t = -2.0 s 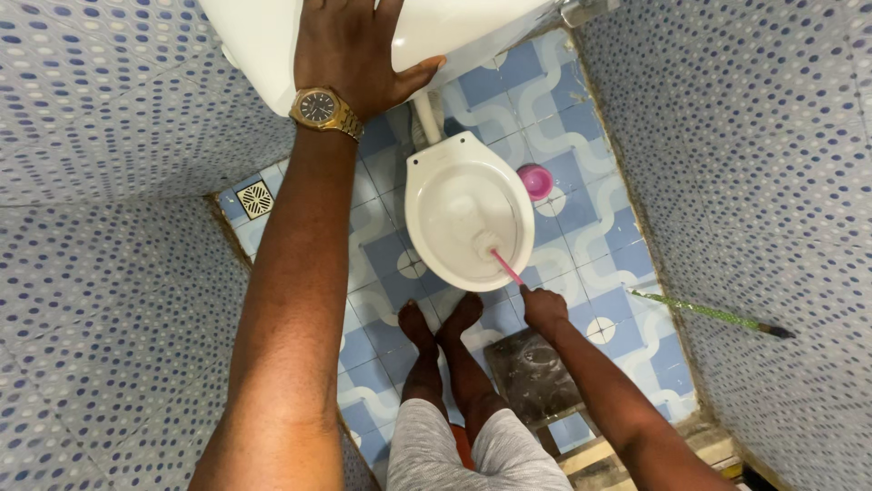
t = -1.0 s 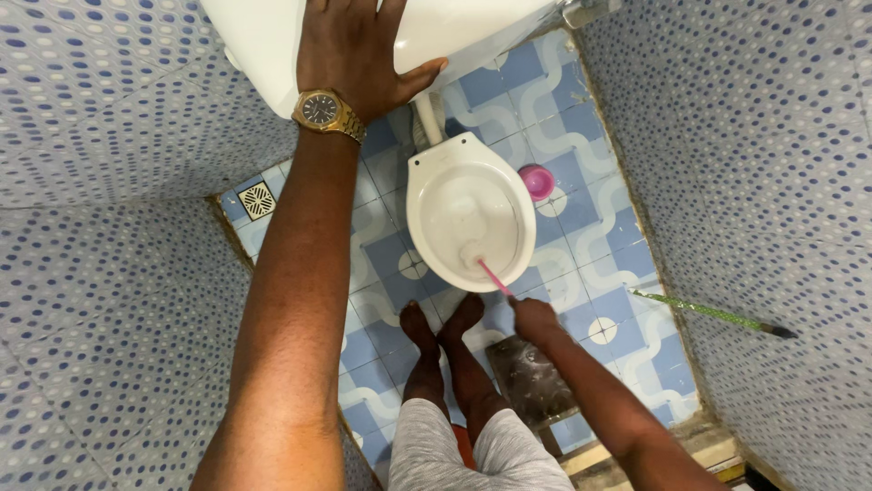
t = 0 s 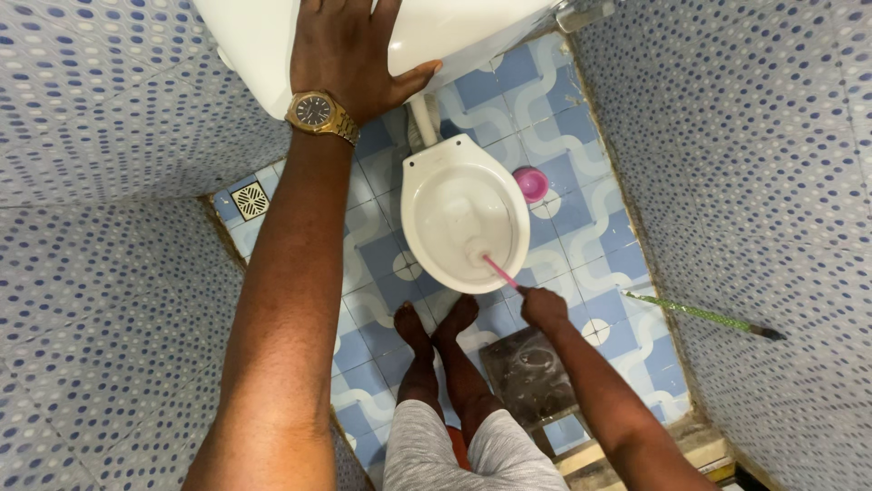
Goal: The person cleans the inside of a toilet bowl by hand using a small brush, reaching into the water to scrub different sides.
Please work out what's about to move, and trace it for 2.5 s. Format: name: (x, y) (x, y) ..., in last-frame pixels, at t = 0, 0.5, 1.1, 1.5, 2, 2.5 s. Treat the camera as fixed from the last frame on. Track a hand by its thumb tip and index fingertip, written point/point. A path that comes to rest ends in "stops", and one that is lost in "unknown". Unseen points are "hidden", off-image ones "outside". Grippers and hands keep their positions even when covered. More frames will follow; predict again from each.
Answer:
pink toilet brush with white bristles: (496, 266) (500, 214) (501, 233) (498, 237) (497, 238) (503, 232)
right hand: (528, 302)/(516, 287) (540, 252)/(526, 237) (535, 253)/(526, 245) (532, 258)/(523, 248) (529, 264)/(521, 256) (540, 264)/(531, 254)

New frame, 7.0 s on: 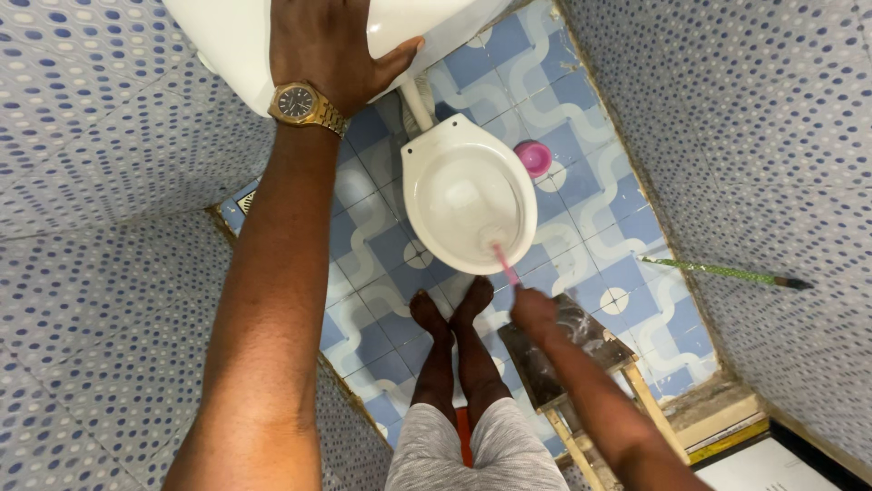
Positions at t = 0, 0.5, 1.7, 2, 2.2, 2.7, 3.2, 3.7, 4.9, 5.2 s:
pink toilet brush with white bristles: (503, 259) (488, 253) (504, 265) (460, 254) (443, 226) (491, 266) (445, 218) (446, 228) (450, 214) (484, 251)
right hand: (521, 307)/(518, 289) (507, 291)/(503, 279) (528, 309)/(521, 296) (467, 294)/(467, 286) (448, 265)/(449, 259) (517, 315)/(508, 291) (454, 254)/(454, 246) (465, 274)/(458, 256) (463, 261)/(460, 243) (508, 300)/(498, 281)

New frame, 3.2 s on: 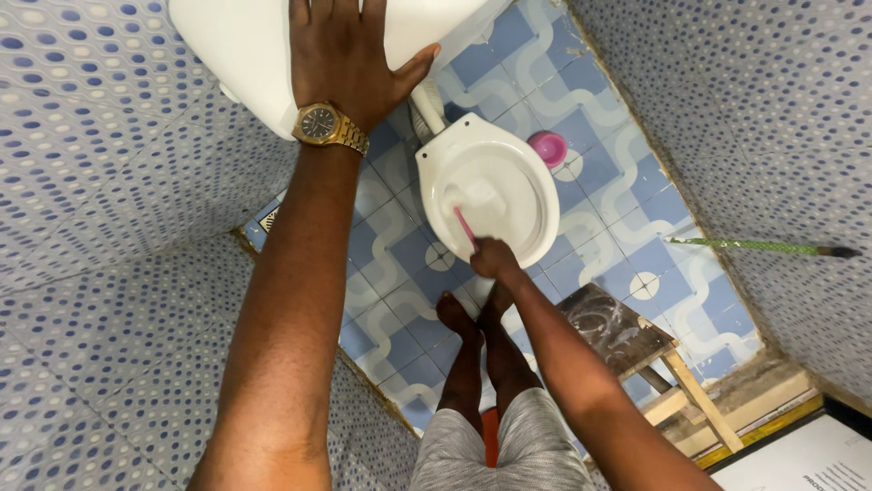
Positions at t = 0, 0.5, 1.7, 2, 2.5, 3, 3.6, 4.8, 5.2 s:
pink toilet brush with white bristles: (463, 221) (465, 231) (468, 217) (506, 251) (468, 211) (467, 237) (491, 187) (473, 239) (471, 210)
right hand: (476, 257)/(475, 249) (488, 276)/(479, 258) (486, 263)/(481, 245) (534, 299)/(522, 280) (475, 246)/(475, 232) (488, 286)/(484, 266) (506, 219)/(506, 209) (500, 285)/(494, 267) (491, 250)/(492, 234)

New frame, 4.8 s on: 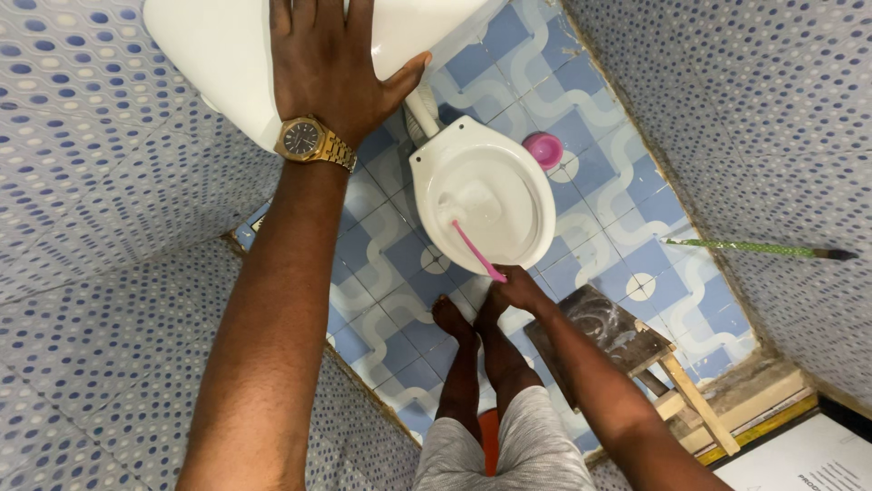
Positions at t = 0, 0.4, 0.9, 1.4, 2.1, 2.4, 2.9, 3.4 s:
pink toilet brush with white bristles: (469, 241) (468, 211) (520, 199) (505, 196) (523, 208) (505, 197) (528, 214) (519, 194)
right hand: (497, 288)/(491, 269) (487, 252)/(489, 236) (541, 243)/(543, 227) (519, 230)/(523, 218) (543, 252)/(543, 239) (528, 228)/(526, 220) (555, 254)/(551, 239) (545, 234)/(539, 218)

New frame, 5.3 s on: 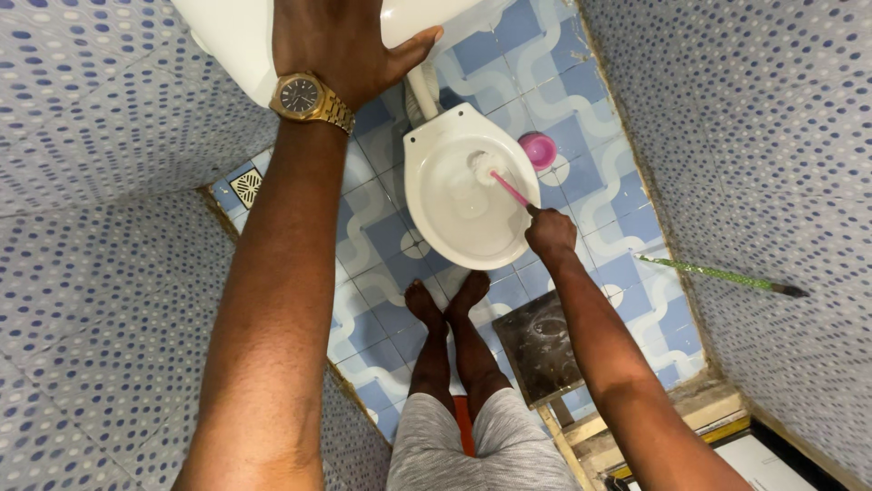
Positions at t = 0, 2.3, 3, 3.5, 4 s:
pink toilet brush with white bristles: (504, 183) (531, 199) (532, 238) (495, 167) (454, 197)
left hand: (422, 37)/outside (430, 26)/(356, 20) (425, 32)/(352, 25) (431, 27)/(351, 17) (430, 30)/(352, 11)
right hand: (538, 228)/(530, 206) (573, 225)/(564, 212) (566, 267)/(561, 257) (526, 191)/(521, 181) (481, 236)/(475, 222)

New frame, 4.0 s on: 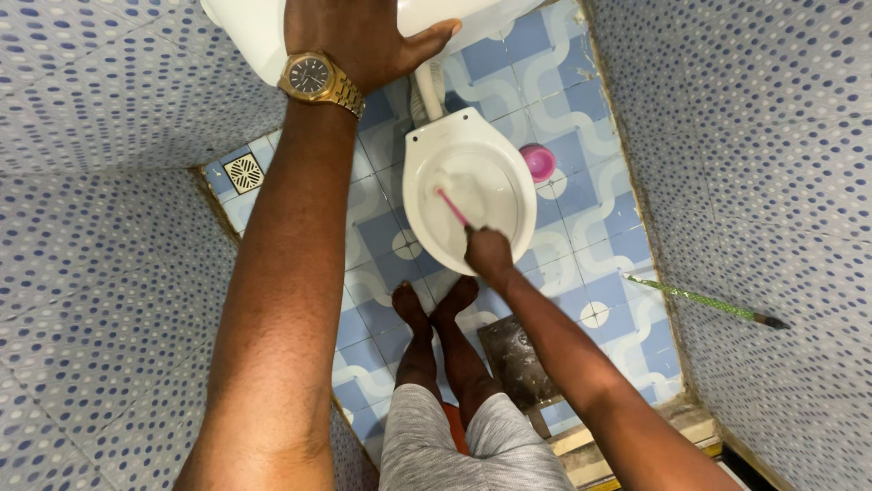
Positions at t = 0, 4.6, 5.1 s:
pink toilet brush with white bristles: (448, 202) (466, 252) (451, 219)
left hand: (449, 32)/(372, 3) (456, 26)/outside unknown
right hand: (472, 243)/(467, 228) (480, 300)/(480, 287) (460, 267)/(463, 257)

